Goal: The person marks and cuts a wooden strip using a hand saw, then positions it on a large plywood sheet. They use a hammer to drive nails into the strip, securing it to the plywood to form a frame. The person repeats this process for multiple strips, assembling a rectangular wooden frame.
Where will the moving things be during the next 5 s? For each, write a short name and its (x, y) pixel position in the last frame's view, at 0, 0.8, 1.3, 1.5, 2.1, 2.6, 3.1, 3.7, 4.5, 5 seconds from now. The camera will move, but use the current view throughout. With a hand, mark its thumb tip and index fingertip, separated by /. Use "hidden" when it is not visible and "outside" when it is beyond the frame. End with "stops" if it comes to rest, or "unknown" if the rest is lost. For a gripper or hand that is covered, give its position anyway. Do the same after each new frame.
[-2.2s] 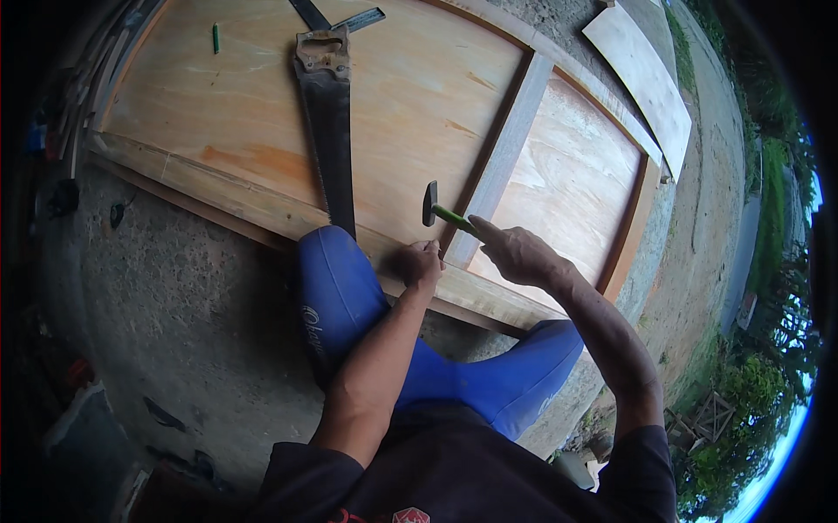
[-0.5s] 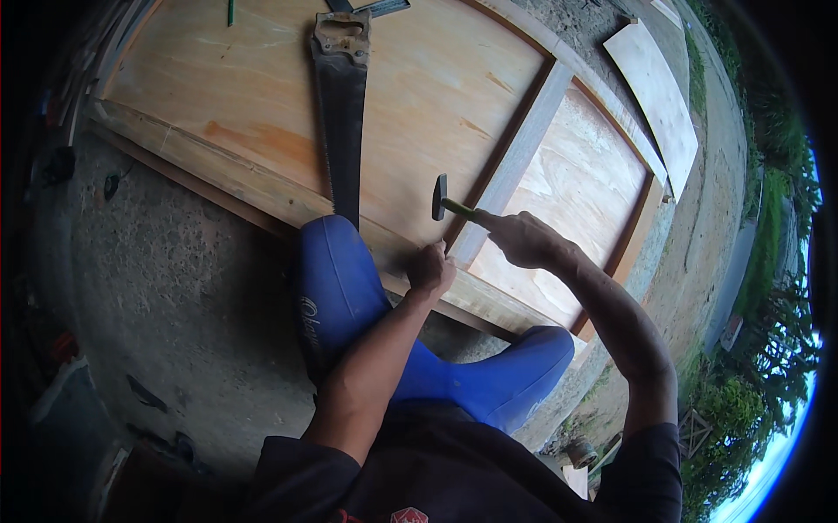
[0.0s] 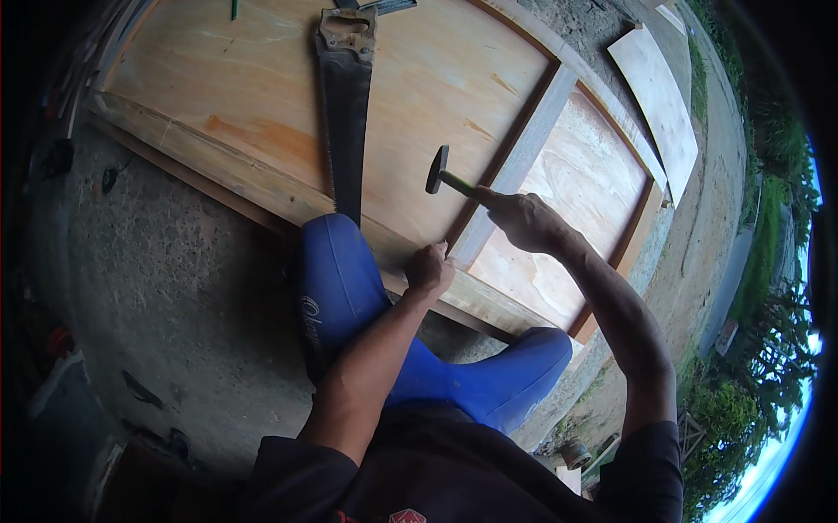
green-handled hammer: (458, 184) (452, 231) (467, 144) (451, 169) (438, 197) (455, 239) (476, 159) (478, 185) (463, 198) (454, 243)
left hand: (453, 259)/(443, 245) (312, 162)/(294, 141) stops
right hand: (496, 216)/(473, 186) (497, 247)/(473, 223) (504, 196)/(498, 159) (502, 209)/(487, 179) (490, 236)/(472, 207) (497, 274)/(477, 245) (506, 223)/(506, 182) (507, 242)/(503, 208) (498, 253)/(495, 217) (489, 282)/(483, 255)

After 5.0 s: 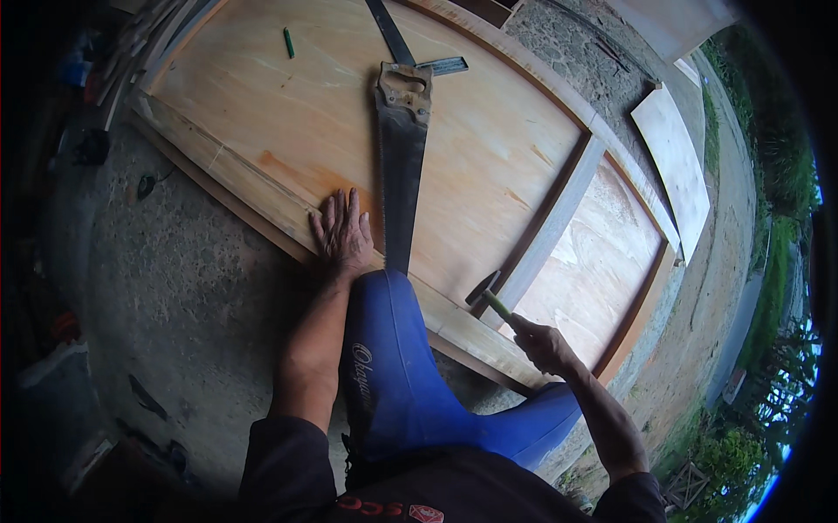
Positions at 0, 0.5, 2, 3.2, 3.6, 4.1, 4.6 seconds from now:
green-handled hammer: (498, 306) (432, 199) (506, 60) (559, 96) stops
hand saw with wooden handle: (402, 160) (402, 160) (448, 43) (591, 167) stops
left hand: (364, 215)/(351, 190) (349, 215)/(335, 192) (363, 224)/(347, 202) (380, 214)/(367, 192) (460, 341)/(453, 327) (609, 397)/(598, 378) (670, 408)/(663, 395)
right hand: (517, 339)/(513, 314) (403, 235)/(412, 232) (501, 96)/(508, 96) (509, 441)/(519, 422) (514, 487)/(515, 478) outside outside

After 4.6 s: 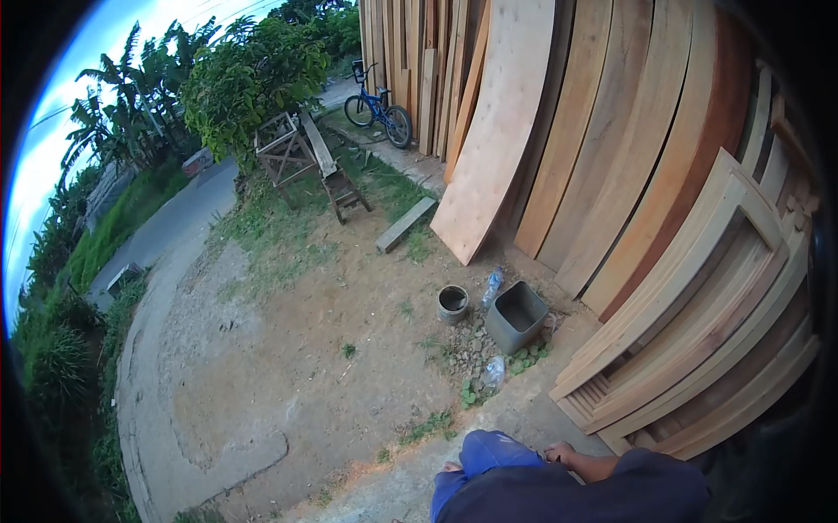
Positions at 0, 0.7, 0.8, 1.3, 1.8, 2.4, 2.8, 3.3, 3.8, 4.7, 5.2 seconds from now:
long plywood sheet: (511, 85) (511, 85) (511, 85) (511, 85) (526, 55) (519, 59) (495, 54) (429, 57) (434, 115) (497, 385) (349, 513)
left hand: (401, 522)/(399, 520) (354, 335)/(352, 341) (359, 314)/(357, 320) (350, 254)/(349, 259) (391, 202)/(388, 207) (367, 212)/(364, 218) (374, 194)/(376, 195) (419, 88)/(427, 88) (421, 125)/(435, 127) (387, 303)/(409, 322) (315, 465)/(334, 471)
right hand: (545, 459)/(543, 452) (474, 275)/(475, 276) (475, 239)/(476, 239) (514, 143)/(520, 143) (546, 96)/(563, 96) (546, 90)/(552, 98) (523, 79)/(528, 93) (457, 57)/(462, 74) (375, 77)/(381, 95) (307, 408)/(258, 448) outside

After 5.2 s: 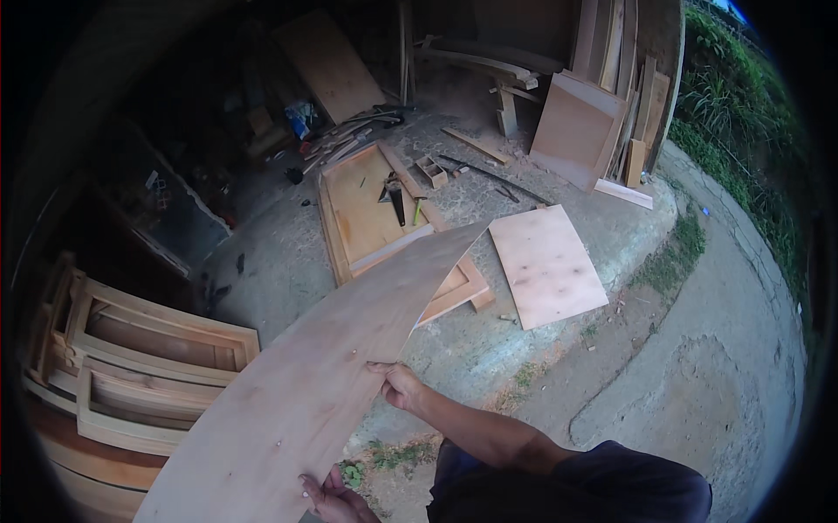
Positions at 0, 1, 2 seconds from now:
long plywood sheet: (288, 418) (309, 171) (341, 156)
left hand: (303, 474)/(308, 462) (296, 282)/(296, 287) (355, 170)/(346, 177)
right hand: (367, 363)/(365, 354) (327, 172)/(326, 182) (483, 143)/(485, 147)

